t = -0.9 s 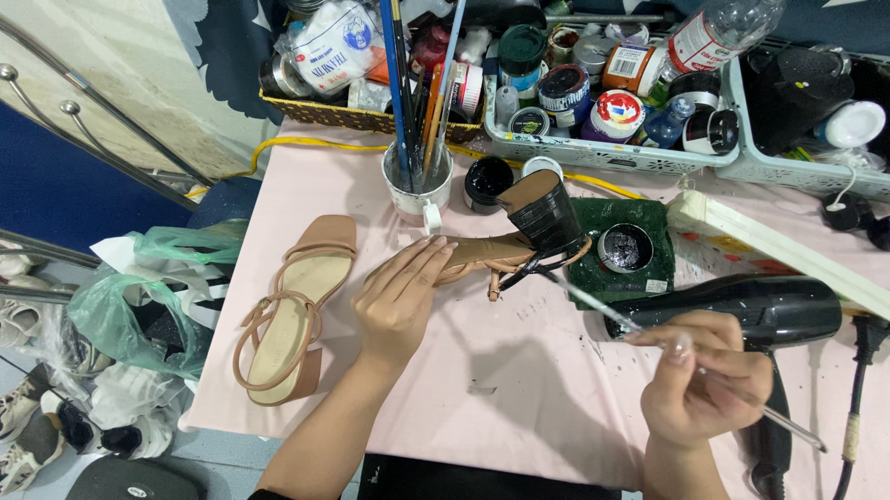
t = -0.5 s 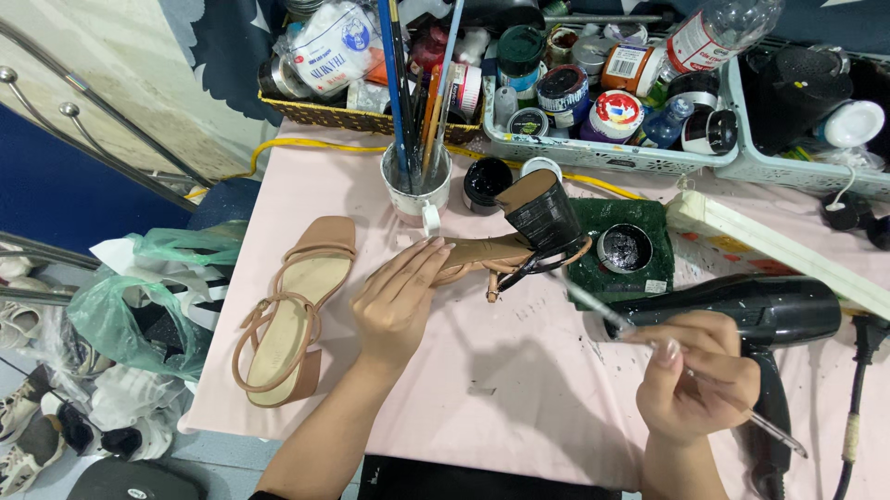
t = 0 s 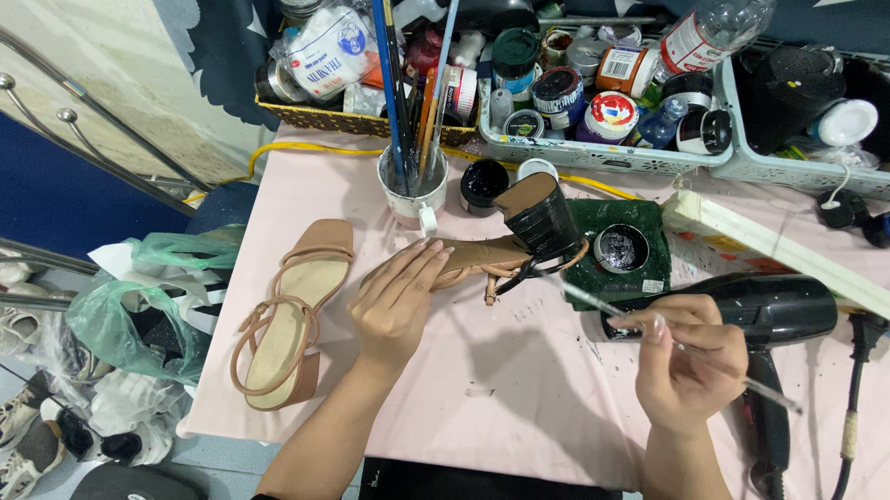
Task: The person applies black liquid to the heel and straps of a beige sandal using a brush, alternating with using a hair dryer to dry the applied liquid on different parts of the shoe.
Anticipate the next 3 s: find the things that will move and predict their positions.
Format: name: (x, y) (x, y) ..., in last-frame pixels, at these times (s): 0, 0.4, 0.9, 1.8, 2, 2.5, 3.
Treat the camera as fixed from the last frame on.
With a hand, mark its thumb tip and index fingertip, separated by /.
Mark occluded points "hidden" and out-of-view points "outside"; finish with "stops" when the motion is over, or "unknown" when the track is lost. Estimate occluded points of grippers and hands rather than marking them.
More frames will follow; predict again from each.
clear-handled paintbrush: (665, 337) (691, 339) (669, 373) (640, 377) (631, 370) (636, 361) (651, 358)
left hand: (425, 276)/(441, 249) (422, 278)/(438, 249) (439, 277)/(432, 243) (455, 283)/(452, 254) stops
right hand: (666, 312)/(687, 329) (688, 314)/(702, 330) (675, 360)/(708, 372) (631, 353)/(627, 361) (615, 349)/(628, 357) (625, 342)/(649, 350) (647, 340)/(667, 357)

